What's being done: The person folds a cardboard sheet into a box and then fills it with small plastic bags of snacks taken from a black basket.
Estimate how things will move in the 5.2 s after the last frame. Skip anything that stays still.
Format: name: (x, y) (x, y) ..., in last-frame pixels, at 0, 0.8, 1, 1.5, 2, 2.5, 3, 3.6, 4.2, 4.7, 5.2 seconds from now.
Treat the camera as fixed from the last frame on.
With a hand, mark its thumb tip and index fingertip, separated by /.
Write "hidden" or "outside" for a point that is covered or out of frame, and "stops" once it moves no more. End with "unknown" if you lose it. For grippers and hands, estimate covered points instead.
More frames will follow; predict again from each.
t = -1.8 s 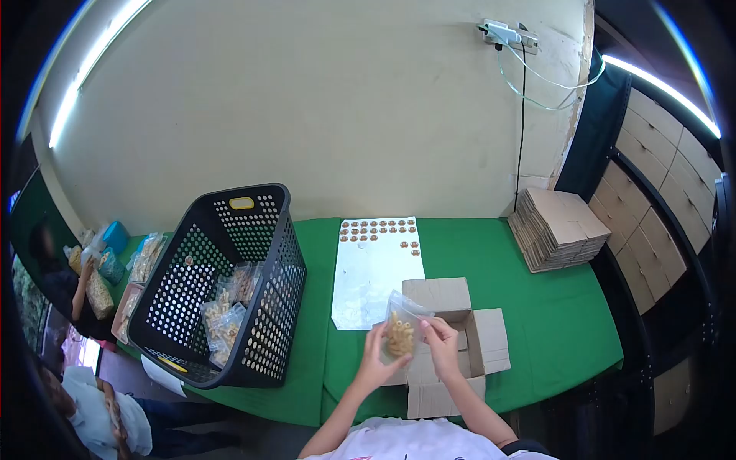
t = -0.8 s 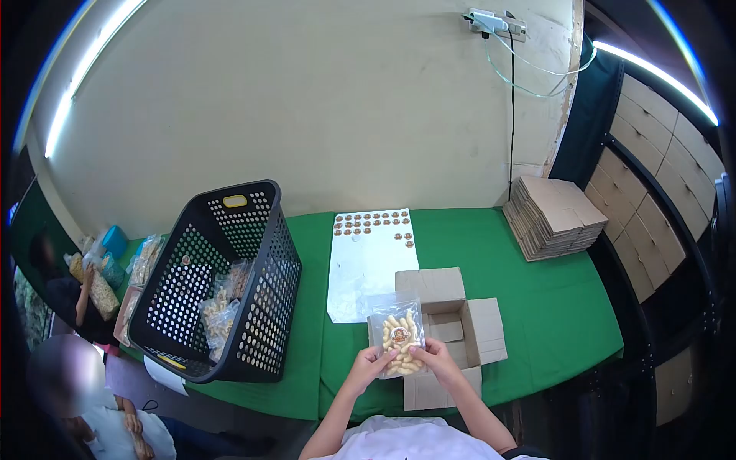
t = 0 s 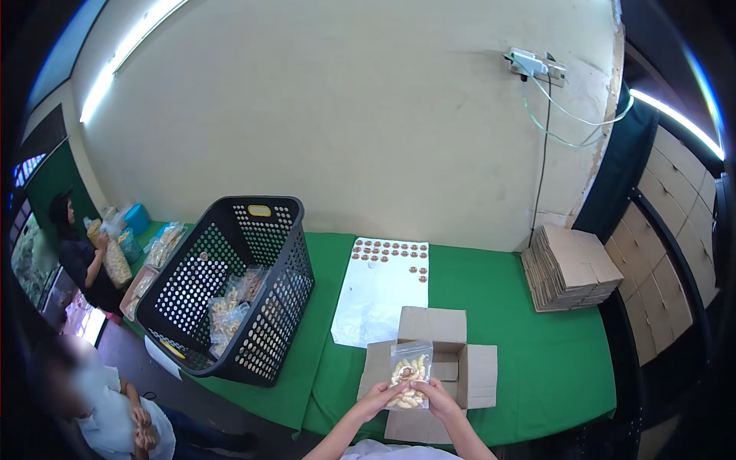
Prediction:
clear plastic bag of stick-shaped snacks: (409, 375) (431, 363) (434, 366) (424, 376) (409, 384) (410, 388) (411, 385) (414, 398) stops
left hand: (401, 386)/(406, 386) (425, 385)/(426, 384) (428, 385)/(429, 387) (413, 394)/(406, 383) (394, 397)/(387, 378) (397, 395)/(384, 379) (296, 373)/(293, 355) (155, 311)/(157, 302) (171, 321)/(171, 313) (175, 321)/(174, 312) (158, 317)/(161, 313)
right hand: (412, 384)/(407, 379) (435, 386)/(433, 387) (441, 388)/(437, 388) (426, 386)/(425, 388) (411, 393)/(427, 374) (417, 386)/(419, 374) (412, 382)/(408, 383) (239, 315)/(235, 315) (233, 308)/(240, 300) (255, 317)/(256, 308) (211, 281)/(204, 260)

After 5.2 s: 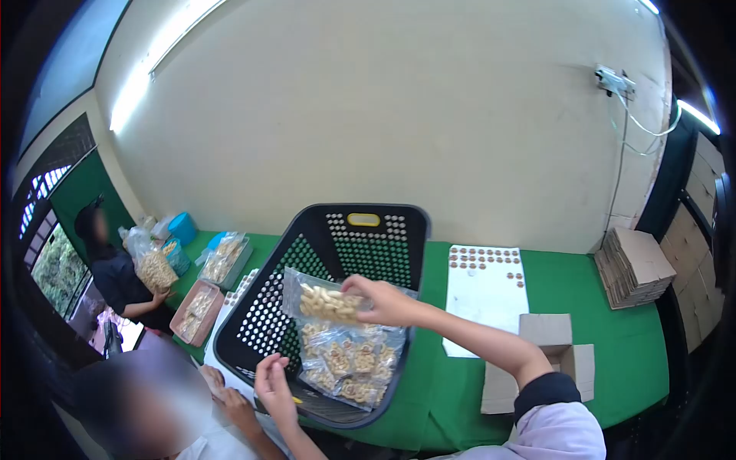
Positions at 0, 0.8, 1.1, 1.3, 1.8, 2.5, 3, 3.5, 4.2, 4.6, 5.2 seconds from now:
clear plastic bag of stick-shaped snacks: (325, 300) (561, 372) (563, 361) (571, 364) (585, 354) (579, 358) (581, 359) (583, 365) (576, 364) (582, 361) (582, 358)
left hand: (276, 364)/(277, 357) (551, 381)/(544, 374) (558, 371)/(555, 368) (572, 373)/(568, 372) (583, 365)/(579, 363) (577, 368)/(573, 367) (580, 365)/(574, 369) (582, 368)/(575, 370) (573, 364)/(569, 368) (579, 363)/(574, 367) (581, 359)/(576, 360)
right hand: (358, 312)/(345, 285) (567, 398)/(569, 385) (573, 393)/(578, 380) (579, 375)/(577, 370) (591, 361)/(588, 360) (587, 360)/(581, 361) (587, 359)/(581, 361) (590, 364)/(585, 358) (585, 359)/(583, 353) stops

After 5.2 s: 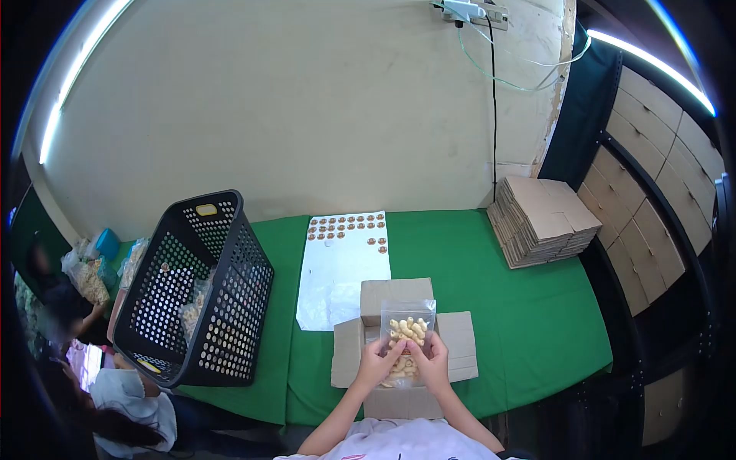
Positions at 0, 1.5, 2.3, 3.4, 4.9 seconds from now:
clear plastic bag of stick-shaped snacks: (406, 340) (401, 342) (405, 346) (416, 355) (395, 363)
left hand: (403, 342)/(403, 342) (395, 344)/(398, 348) (402, 355)/(404, 352) (412, 364)/(411, 358) (378, 339)/(378, 337)

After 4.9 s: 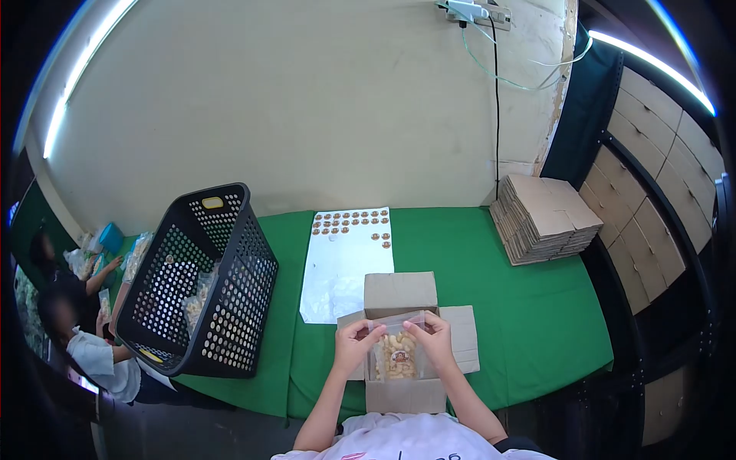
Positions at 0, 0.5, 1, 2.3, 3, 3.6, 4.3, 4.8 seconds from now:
clear plastic bag of stick-shaped snacks: (398, 352) (386, 350) (395, 346) (401, 341) (398, 337) (388, 331) (397, 320) (386, 315)
left hand: (381, 328)/(382, 326) (365, 323)/(369, 321) (383, 330)/(371, 313) (393, 324)/(394, 322) (381, 319)/(385, 318) (354, 313)/(364, 309) (388, 335)/(382, 325) (390, 336)/(385, 327)
right hand: (407, 325)/(407, 324) (403, 324)/(397, 324) (417, 321)/(409, 320) (416, 322)/(416, 322) (419, 315)/(419, 318) (401, 342)/(396, 343) (403, 342)/(400, 341) (388, 359)/(396, 335)

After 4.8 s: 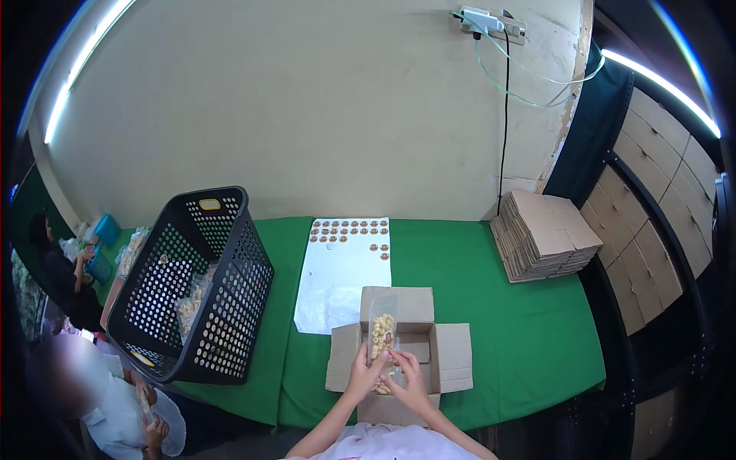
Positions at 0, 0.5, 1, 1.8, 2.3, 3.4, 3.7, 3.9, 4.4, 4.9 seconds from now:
clear plastic bag of stick-shaped snacks: (383, 332) (395, 337) (402, 334) (405, 333) (407, 342) (395, 360) (394, 360) (387, 366) (396, 370) (396, 370)
left hand: (386, 354)/(381, 344) (390, 357)/(388, 349) (394, 365)/(391, 358) (396, 365)/(395, 361) (401, 375)/(395, 366) (398, 382)/(387, 358) (395, 376)/(385, 358) (328, 357)/(325, 342) (147, 350)/(143, 339) (153, 337)/(142, 318)
right hand: (383, 378)/(393, 354) (405, 367)/(402, 367) (407, 364)/(404, 361) (409, 367)/(409, 361) (410, 363)/(410, 358) (401, 376)/(402, 359) (399, 374)/(400, 364) (398, 369)/(398, 364) (252, 330)/(260, 338) (134, 295)/(143, 298)

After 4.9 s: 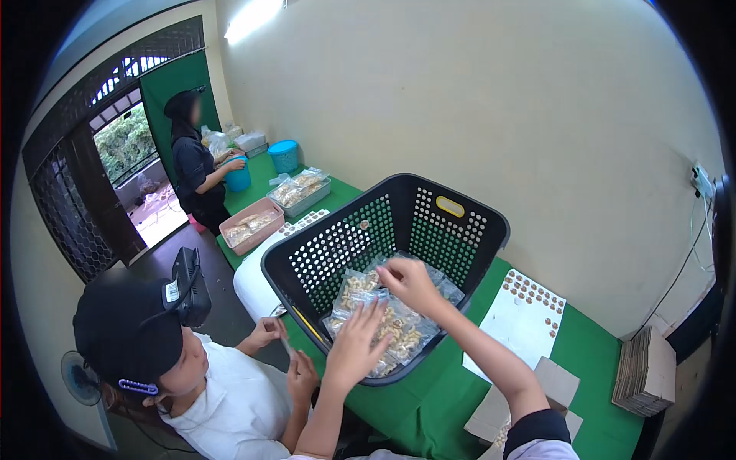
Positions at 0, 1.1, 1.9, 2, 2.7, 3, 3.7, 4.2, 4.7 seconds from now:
clear plastic bag of ring-shaped snacks: hidden (366, 267) (539, 366) (544, 378) (593, 416) (595, 411) (592, 411) (587, 413) (582, 417)
left hand: (389, 332)/(382, 302) (390, 338)/(384, 307) (516, 392)/(516, 379) (527, 401)/(526, 389) (590, 428)/(583, 419) (592, 420)/(587, 413) (583, 424)/(578, 414) (581, 426)/(578, 415) (576, 427)/(572, 418)
right hand: (381, 271)/(388, 279) (356, 269)/(356, 263) (525, 430)/(533, 408) (545, 432)/(565, 407) (588, 428)/(592, 413) (591, 423)/(593, 410) (581, 422)/(584, 410) (578, 423)/(581, 412) (574, 430)/(578, 417)

